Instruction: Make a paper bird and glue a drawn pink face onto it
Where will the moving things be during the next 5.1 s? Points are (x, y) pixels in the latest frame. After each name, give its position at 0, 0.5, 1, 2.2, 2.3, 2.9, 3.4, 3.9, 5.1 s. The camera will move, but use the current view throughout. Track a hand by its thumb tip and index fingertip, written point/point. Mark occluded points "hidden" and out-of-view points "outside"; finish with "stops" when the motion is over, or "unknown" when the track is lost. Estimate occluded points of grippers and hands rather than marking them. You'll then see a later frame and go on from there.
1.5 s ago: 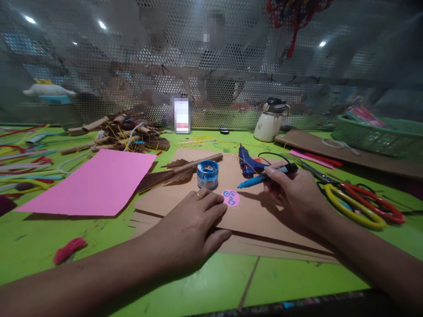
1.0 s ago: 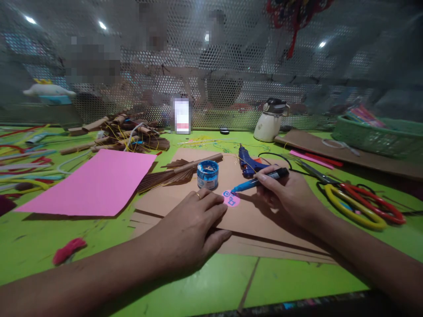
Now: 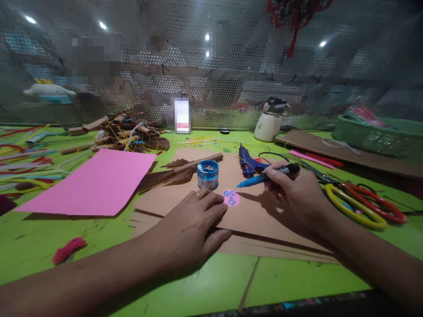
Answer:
right hand: (263, 169)/(268, 179) (258, 175)/(262, 182) stops

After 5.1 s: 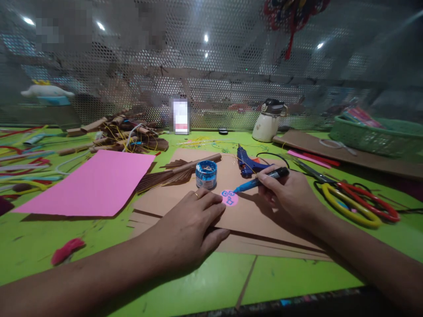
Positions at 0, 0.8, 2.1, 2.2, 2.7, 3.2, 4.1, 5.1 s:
blue marker pen: (260, 180) (261, 180) (263, 179) (261, 179) (257, 181) (262, 177) (257, 181) (271, 172)
right hand: (256, 174)/(261, 183) (257, 174)/(261, 183) (258, 173)/(265, 182) (258, 173)/(263, 182) (253, 177)/(257, 183) (259, 170)/(263, 179) (252, 175)/(258, 184) (273, 161)/(279, 175)

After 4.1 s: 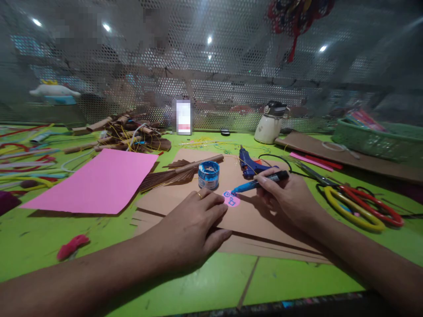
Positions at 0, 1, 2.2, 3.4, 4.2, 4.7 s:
blue marker pen: (260, 182) (273, 173) (252, 152) (217, 162) stops
left hand: (231, 232)/(230, 217) (230, 233)/(229, 216) (225, 235)/(215, 232) (197, 198)/(192, 213) (215, 201)/(207, 214) (220, 205)/(220, 213)
right hand: (255, 176)/(260, 185) (275, 162)/(282, 177) (253, 148)/(255, 151) (232, 209)/(241, 206) (243, 220)/(249, 228) (245, 206)/(251, 212)

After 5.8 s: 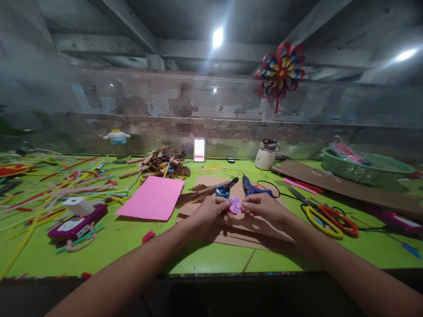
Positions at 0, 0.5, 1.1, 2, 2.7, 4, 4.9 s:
round pink paper face: (235, 206) (231, 202) (244, 193) (251, 196) (254, 190) (243, 194) (226, 190)
brown paper bird: (202, 192) (202, 192) (202, 192) (202, 192) (204, 190) (231, 206) (224, 205)
left hand: (235, 201)/(233, 212) (230, 207)/(229, 207) (224, 200)/(223, 203) (197, 186)/(194, 190) (222, 185)/(221, 182) (246, 265)/(249, 257) (229, 225)/(226, 218)
right hand: (242, 207)/(244, 213) (234, 204)/(240, 209) (244, 196)/(248, 203) (255, 197)/(256, 200) (258, 191)/(259, 196) (251, 198)/(250, 199) (231, 192)/(232, 194)

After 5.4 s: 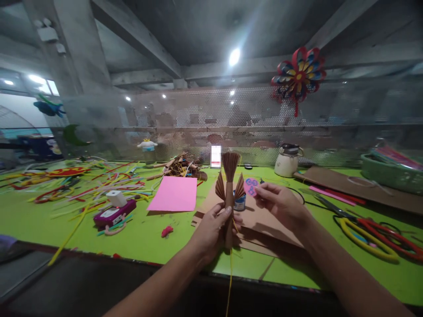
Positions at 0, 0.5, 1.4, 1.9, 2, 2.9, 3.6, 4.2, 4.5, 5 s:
round pink paper face: (251, 186) (238, 200) (264, 219) stops
brown paper bird: (229, 193) (222, 197) (220, 198) (220, 191) (220, 190) (225, 185) (219, 187) (213, 182) (209, 184) (213, 185)
blue hot glue gun: (271, 192) (271, 192) (271, 192) (271, 192) (271, 192) (270, 192) (305, 165) (291, 181) (271, 191) (268, 192)
left hand: (235, 208)/(235, 209) (228, 206)/(229, 214) (223, 207)/(226, 210) (224, 206)/(227, 206) (224, 205)/(227, 206) (228, 191)/(230, 191) (225, 194)/(225, 194) (218, 186)/(219, 188) (215, 189)/(215, 190) (217, 191)/(217, 192)
right hand: (256, 191)/(256, 196) (242, 203)/(246, 207) (270, 216)/(287, 225) (306, 187)/(310, 187) (290, 189)/(292, 188) (278, 197)/(279, 195) (295, 172)/(305, 169) (282, 186)/(283, 185) (275, 197)/(277, 195) (277, 197)/(274, 191)

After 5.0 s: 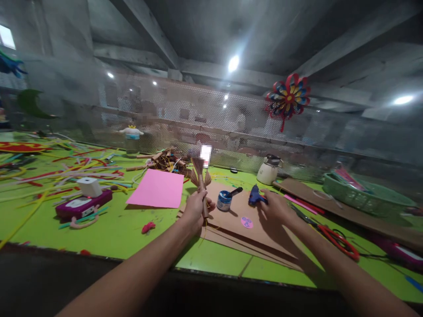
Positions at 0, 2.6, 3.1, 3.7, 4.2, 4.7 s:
brown paper bird: (202, 185) hidden (220, 181) (226, 179) (228, 181) (229, 180)
blue hot glue gun: (256, 196) (256, 195) (282, 172) (258, 182) (257, 186) (258, 186)
right hand: (259, 202)/(257, 196) (261, 204)/(259, 198) (278, 179)/(272, 178) (263, 187)/(253, 192) (261, 190)/(251, 201) (260, 188)/(250, 200)

